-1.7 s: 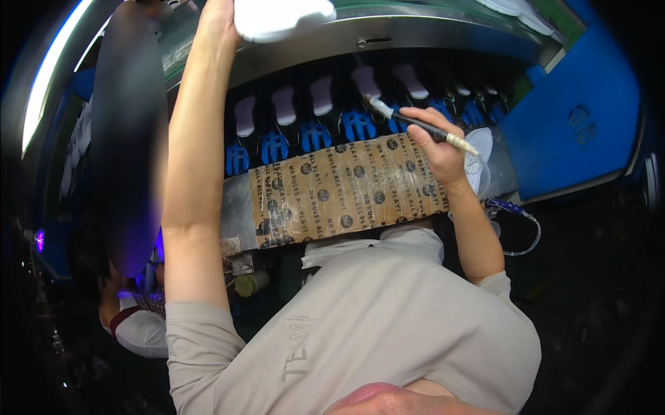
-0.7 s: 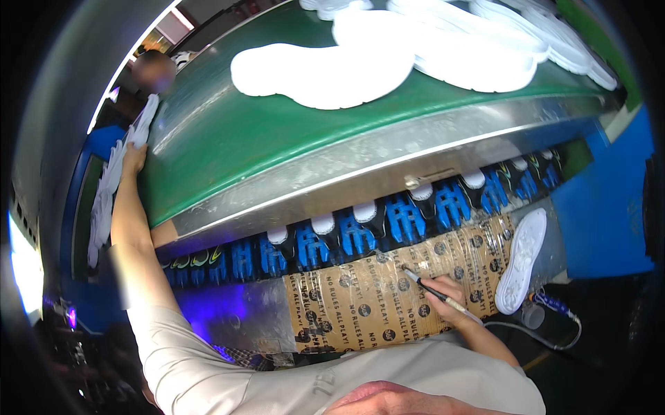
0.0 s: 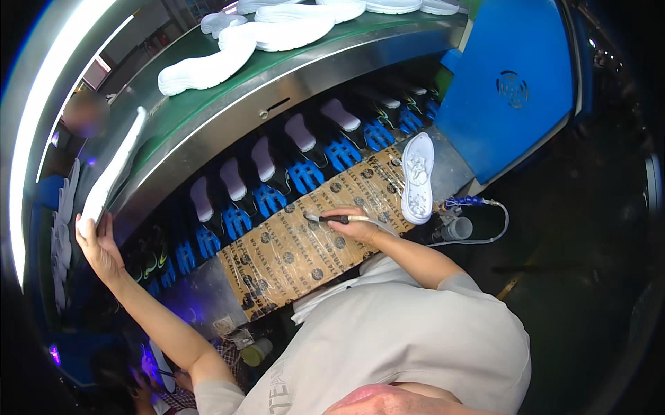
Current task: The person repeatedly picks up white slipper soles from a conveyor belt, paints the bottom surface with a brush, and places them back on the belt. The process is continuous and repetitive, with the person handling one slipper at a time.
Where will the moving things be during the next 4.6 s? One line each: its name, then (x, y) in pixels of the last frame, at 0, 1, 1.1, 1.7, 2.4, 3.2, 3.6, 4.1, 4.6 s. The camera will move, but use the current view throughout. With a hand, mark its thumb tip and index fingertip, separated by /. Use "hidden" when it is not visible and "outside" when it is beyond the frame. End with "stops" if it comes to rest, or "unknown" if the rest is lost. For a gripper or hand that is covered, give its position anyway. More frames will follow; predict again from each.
black-handled brush with feed tube: (338, 219) (291, 230) (290, 235) (301, 286) (304, 263) (321, 243) (323, 233) (304, 245) (348, 202)
white slipper sole: (112, 171) (287, 259) (286, 257) (243, 242) (277, 214) (260, 255) (254, 257) (260, 241) (290, 260)
left hand: (88, 223)/(84, 213) (243, 242)/(271, 221) (240, 240)/(268, 219) (201, 228)/(228, 205) (252, 177)/(275, 181) (259, 209)/(268, 219) (241, 210)/(259, 219) (235, 222)/(262, 213) (261, 275)/(297, 255)
right hand: (329, 224)/(323, 215) (286, 245)/(273, 236) (286, 247)/(273, 240) (293, 298)/(278, 293) (305, 279)/(288, 276) (320, 255)/(299, 253) (317, 255)/(300, 244) (298, 260)/(285, 249) (343, 207)/(338, 198)

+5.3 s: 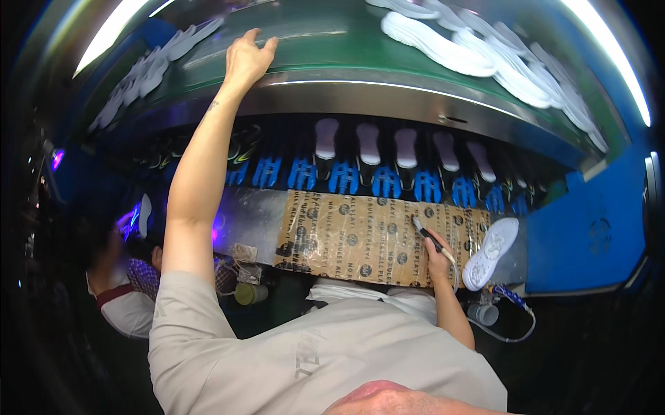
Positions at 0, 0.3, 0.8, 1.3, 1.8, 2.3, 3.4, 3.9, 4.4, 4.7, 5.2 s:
black-handled brush with feed tube: (432, 241) (435, 243) (430, 242) (434, 228) (392, 221) (376, 247) (382, 247) (400, 251) (427, 253) (436, 245) (438, 230)
white slipper sole: (153, 78) (153, 78) (167, 72) (309, 207) (365, 252) (360, 230) (370, 178) (373, 217) (352, 223) (345, 220) (351, 205)
left hand: (276, 41)/(258, 29) (173, 80)/(155, 75) (161, 85)/(141, 87) (257, 155)/(294, 142) (335, 216)/(375, 223) (337, 193)/(368, 190) (359, 128)/(395, 153) (405, 183)/(397, 190) (397, 193)/(383, 196) (383, 188)/(370, 192) (368, 163)/(381, 180)
right hand: (427, 240)/(427, 232) (431, 244)/(433, 235) (423, 242)/(426, 231) (431, 229)/(429, 222) (379, 226)/(377, 215) (365, 252)/(359, 237) (368, 269)/(357, 252) (383, 267)/(372, 254) (407, 271)/(397, 256) (418, 254)/(410, 240) (419, 239)/(418, 221)

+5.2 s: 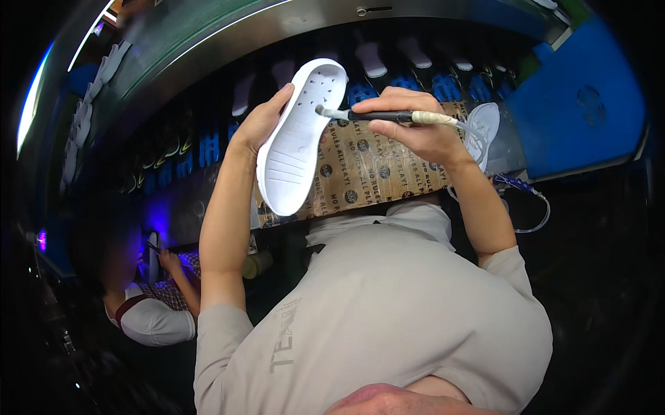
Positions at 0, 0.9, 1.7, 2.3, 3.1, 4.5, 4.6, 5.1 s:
black-handled brush with feed tube: (384, 116) (403, 135) (392, 160) (382, 152) (406, 127) (340, 193) (340, 170) (350, 182)
white slipper sole: (299, 135) outside stops
white slipper sole: hidden (84, 116) (84, 116) (120, 57) (301, 176) (288, 140) (285, 139) (291, 117)
left hand: (293, 86)/(318, 98) outside (112, 79)/(105, 74) (125, 72)/(110, 83) (254, 145)/(283, 124) (251, 118)/(297, 102) (244, 111)/(292, 95) (257, 69)/(318, 68)
right hand: (368, 134)/(358, 115) (394, 137)/(392, 122) (386, 164)/(382, 150) (376, 156)/(372, 142) (393, 129)/(389, 120) (328, 204)/(312, 192) (328, 195)/(315, 183) (337, 205)/(321, 194)

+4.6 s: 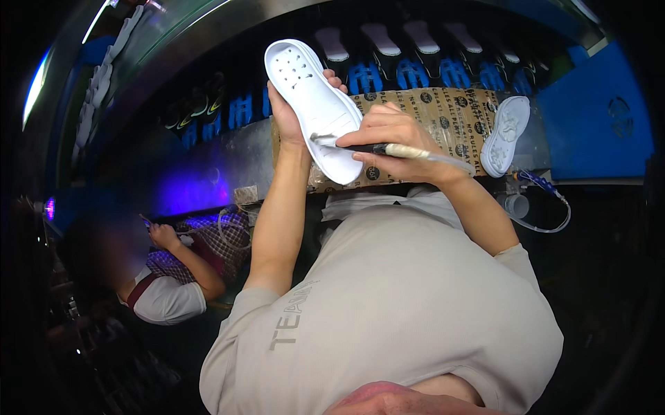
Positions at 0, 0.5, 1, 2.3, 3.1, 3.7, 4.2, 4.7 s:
black-handled brush with feed tube: (370, 147) (380, 161) (392, 145) (422, 115) (424, 109) (435, 123) (438, 126) (433, 130)
white slipper sole: (314, 110) (315, 89) (350, 113) (318, 129) (324, 133) outside stops
left hand: (270, 78)/(323, 64) (286, 35)/(354, 38) (376, 55)/(375, 74) (332, 73)/(348, 90) (304, 141)/(337, 128) outside (132, 61)/(108, 74) (113, 89)/(100, 103)
right hand: (356, 172)/(343, 159) (364, 184)/(349, 171) (380, 160)/(364, 146) (403, 131)/(390, 112) (413, 112)/(410, 99) (426, 123)/(425, 114) (433, 128)/(432, 119) (422, 128)/(421, 118)

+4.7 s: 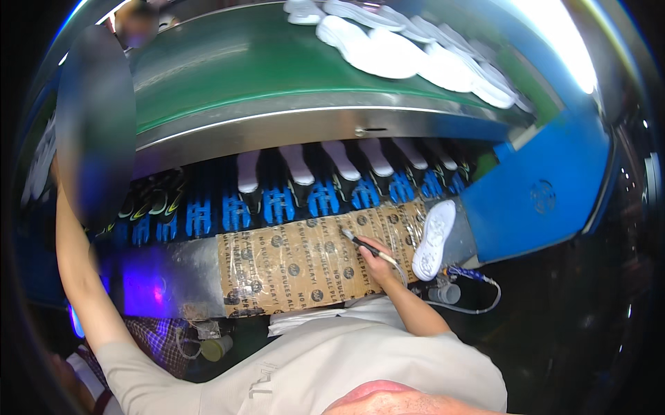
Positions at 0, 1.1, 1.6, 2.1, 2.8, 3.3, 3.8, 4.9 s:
black-handled brush with feed tube: (369, 248) (336, 251) (307, 259) (307, 280) (329, 313) (340, 293) (353, 277) (343, 290)
white slipper sole: hidden (303, 291) (296, 267) (271, 253) (288, 252) (294, 258) (279, 264) (296, 245)
left hand: (68, 149)/(54, 158) (265, 254)/(307, 252) (260, 234)/(289, 222) (238, 215)/(274, 204) (269, 186)/(313, 201) (318, 213)/(310, 218) (296, 216)/(289, 224) (276, 191)/(313, 201)
right hand: (359, 247)/(358, 238) (325, 254)/(318, 245) (296, 267)/(286, 256) (297, 300)/(286, 293) (320, 325)/(306, 318) (332, 305)/(316, 300) (341, 291)/(325, 283) (335, 300)/(326, 282)

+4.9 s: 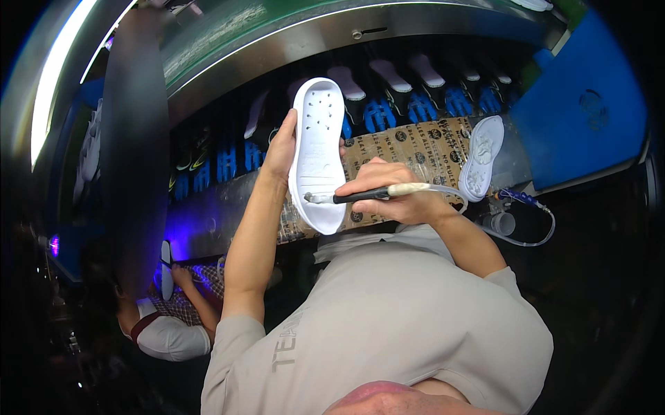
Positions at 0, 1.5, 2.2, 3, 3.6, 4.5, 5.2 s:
black-handled brush with feed tube: (364, 194) (393, 187) (385, 172) (379, 165) (336, 184) (345, 227) (355, 193)
white slipper sole: (318, 156) outside stops
white slipper sole: hidden (137, 60) (154, 68) (334, 210) (329, 193) (281, 152) (333, 136)
left hand: (291, 105)/(332, 111) (134, 78)/(125, 76) (157, 85)/(138, 100) (300, 183)/(337, 173) (289, 164)/(317, 147) (236, 129)/(282, 106) (328, 84)/(351, 105)
right hand: (355, 206)/(345, 187) (386, 192)/(384, 176) (378, 176)/(374, 163) (368, 171)/(361, 162) (327, 187)/(316, 177) (341, 249)/(320, 240) (351, 205)/(335, 197)

